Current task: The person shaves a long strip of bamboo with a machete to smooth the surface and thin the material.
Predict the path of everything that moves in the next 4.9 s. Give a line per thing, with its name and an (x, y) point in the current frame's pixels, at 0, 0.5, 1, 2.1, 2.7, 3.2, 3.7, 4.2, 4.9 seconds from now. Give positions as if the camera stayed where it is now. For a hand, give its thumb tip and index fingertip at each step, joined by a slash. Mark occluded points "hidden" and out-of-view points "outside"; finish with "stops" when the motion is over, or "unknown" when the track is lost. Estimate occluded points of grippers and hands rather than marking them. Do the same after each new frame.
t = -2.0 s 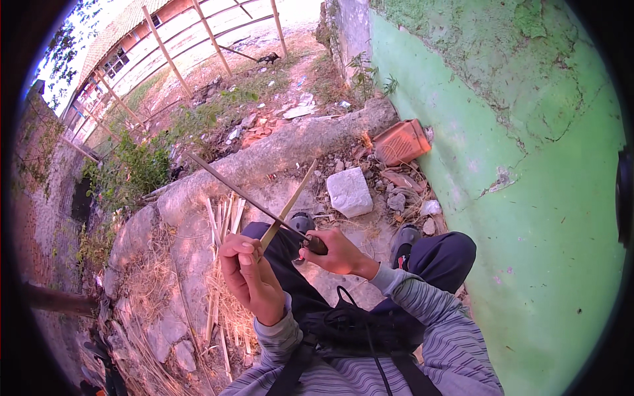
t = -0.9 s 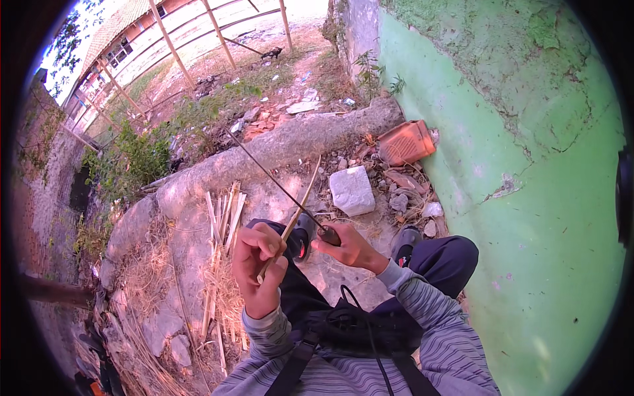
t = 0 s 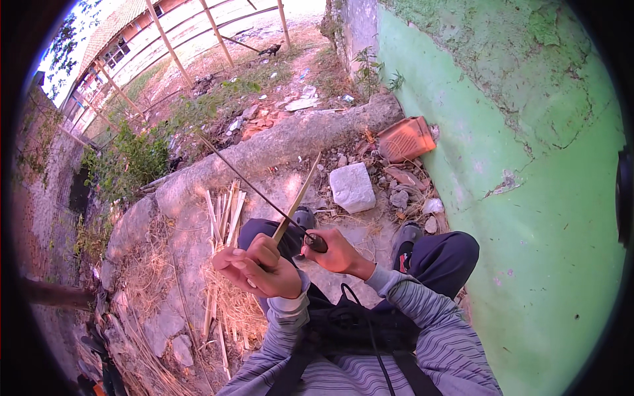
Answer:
machete with dark handle: (265, 198) (265, 196) (243, 212) (250, 192) (248, 195) (257, 189) (257, 191) (259, 195) (250, 199)
left hand: (231, 261)/(237, 254) (238, 259)/(240, 253) (229, 264)/(237, 255) (204, 253)/(220, 246) (208, 252)/(226, 247) (204, 251)/(220, 244) (216, 252)/(233, 249) (211, 259)/(232, 256) (219, 264)/(245, 258)
right hand: (303, 249)/(310, 246) (301, 243)/(311, 241) (298, 246)/(306, 241) (289, 247)/(295, 242) (290, 252)/(295, 245) (291, 244)/(297, 239) (296, 247)/(302, 244) stops

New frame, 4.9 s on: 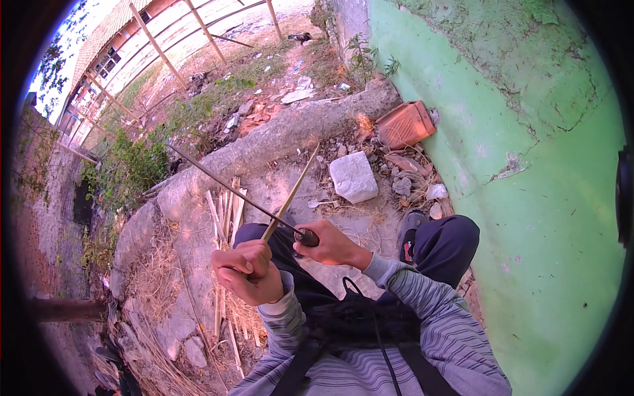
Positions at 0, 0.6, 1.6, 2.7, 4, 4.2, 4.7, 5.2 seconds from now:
machete with dark handle: (246, 200) (234, 210) (249, 192) (305, 180) (252, 202) (253, 200) (267, 198) (245, 210)
long thin bamboo strip: (288, 200) (287, 198) (275, 201) (272, 199) (286, 211) (287, 211) (282, 210) (277, 205)
left hand: (215, 274)/(241, 265) (214, 273)/(240, 267) (198, 271)/(224, 267) (203, 272)/(229, 269) (211, 257)/(224, 245) (215, 263)/(228, 258) (217, 270)/(232, 269) (212, 272)/(229, 272)
right hand: (295, 248)/(303, 244) (293, 254)/(300, 249) (289, 240)/(296, 236) (318, 212)/(324, 215) (302, 242)/(309, 255) (296, 250)/(310, 252) (300, 248)/(312, 247) (296, 250)/(307, 244)

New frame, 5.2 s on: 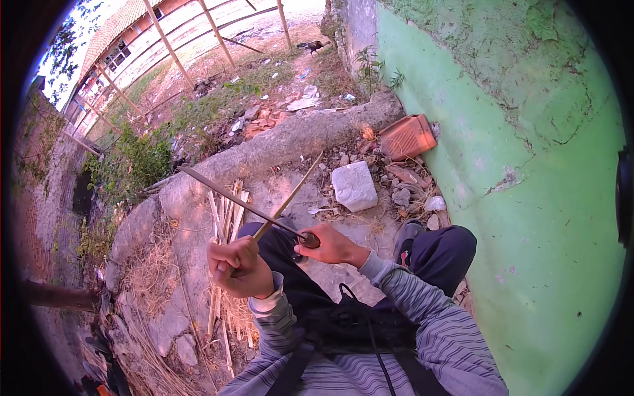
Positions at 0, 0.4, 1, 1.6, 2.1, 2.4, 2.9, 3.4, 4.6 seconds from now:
machete with dark handle: (251, 209) (263, 201) (244, 215) (231, 218) (231, 212) (261, 193) (290, 189) (321, 194) (328, 165)
long thin bamboo strip: (284, 204) (285, 203) (276, 203) (276, 206) (285, 200) (286, 199) (289, 200) (286, 202) (315, 212)
left hand: (217, 263)/(233, 264) (215, 264)/(229, 267) (206, 266)/(218, 270) (206, 266)/(217, 268) (209, 263)/(222, 265) (210, 264)/(222, 266) (221, 267)/(235, 270) (219, 267)/(236, 268) (307, 279)/(303, 270)
right hand: (298, 251)/(308, 246) (298, 245)/(307, 242) (288, 257)/(296, 253) (283, 256)/(289, 250) (286, 250)/(293, 246) (297, 238)/(304, 236) (310, 231)/(320, 230) (330, 227)/(336, 230) (320, 218)/(325, 219)

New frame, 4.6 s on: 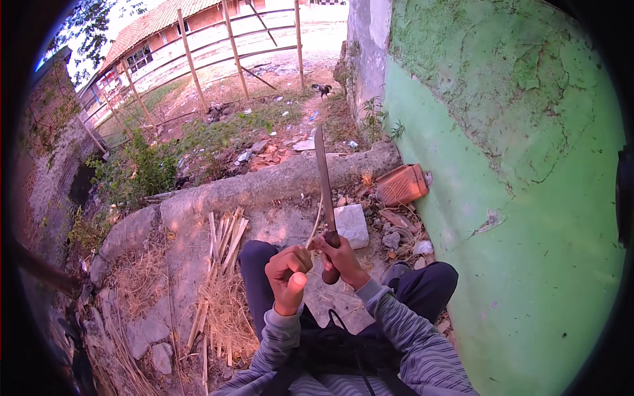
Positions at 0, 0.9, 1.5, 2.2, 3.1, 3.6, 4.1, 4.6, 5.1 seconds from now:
machete with dark handle: (327, 198) (316, 221) (269, 227) (267, 227) (250, 230) (243, 236) (239, 235) (240, 237) (262, 229)
long thin bamboo strip: (315, 228) (307, 232) (302, 222) (295, 222) (290, 225) stops
left hand: (303, 278)/(299, 277) (279, 279)/(286, 297) (292, 288)/(281, 294) (280, 281)/(269, 291) (262, 281)/(253, 292) (252, 277)/(248, 295) (234, 273)/(243, 293) (232, 272)/(242, 293) unknown
right hand: (315, 242)/(320, 244) (313, 264)/(322, 264) (303, 273)/(309, 271) (298, 271)/(308, 272) (288, 278)/(295, 275) (286, 277)/(291, 274) (282, 279)/(290, 277) (283, 277)/(288, 272) (290, 274)/(299, 274)

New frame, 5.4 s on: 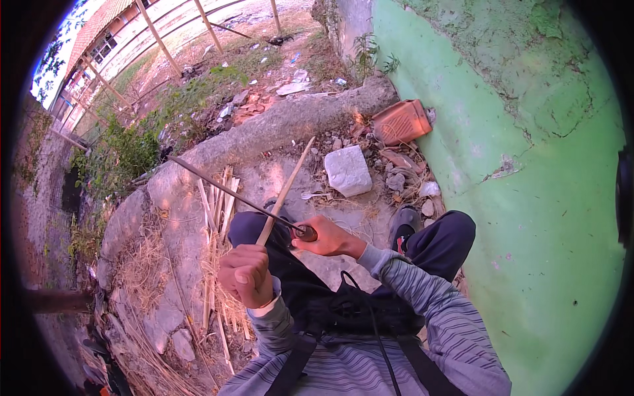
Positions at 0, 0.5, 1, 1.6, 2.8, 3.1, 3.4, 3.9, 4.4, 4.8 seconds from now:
machete with dark handle: (244, 201) (253, 189) (262, 182) (282, 173) (285, 168) (272, 179) (290, 189) (304, 204) (328, 201) (317, 202)
long thin bamboo strip: (283, 194) (281, 193) (274, 194) (281, 195) (257, 196) (245, 202) (272, 229) (304, 261) (316, 268) (325, 264)
left hand: (233, 273)/(249, 286) (226, 272)/(246, 286) (218, 271)/(239, 286) (213, 270)/(237, 285) (183, 262)/(210, 278) (141, 279)/(182, 288) (121, 335)/(175, 346) unknown
right hand: (296, 242)/(305, 238) (297, 233)/(305, 230) (298, 225)/(308, 224) (303, 213)/(314, 211) (306, 199)/(318, 198) (303, 215)/(318, 211) (319, 244)/(328, 236) (337, 268)/(343, 261) (348, 261)/(354, 256) (346, 258)/(354, 255)

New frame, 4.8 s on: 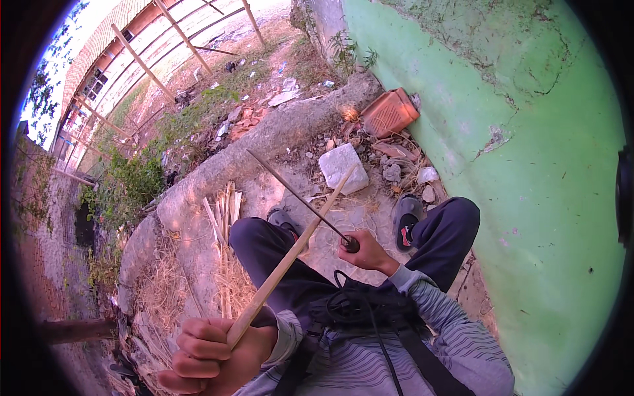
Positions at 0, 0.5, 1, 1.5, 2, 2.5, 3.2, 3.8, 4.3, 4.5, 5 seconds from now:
machete with dark handle: (304, 203) (308, 196) (323, 187) (325, 182) (307, 192) (279, 225) (259, 269) (240, 286) (253, 255) (236, 282) (276, 219)
long thin bamboo strip: (291, 255) (287, 247) (292, 242) (288, 240) (283, 244) (288, 250) (301, 258) (300, 254) stops
left hand: outside/(200, 380) outside/(196, 375) outside/(191, 372) outside/(183, 372) outside/(190, 376) outside/(200, 383) outside/(232, 394) outside/(231, 385) stops
right hand: (339, 253)/(347, 249) (336, 246)/(343, 242) (339, 235)/(347, 233) (341, 226)/(347, 224) (334, 239)/(344, 238) (336, 248)/(348, 260) (349, 289)/(336, 276) (342, 310)/(320, 291) (340, 298)/(319, 283) (340, 310)/(318, 297) (341, 259)/(339, 251)

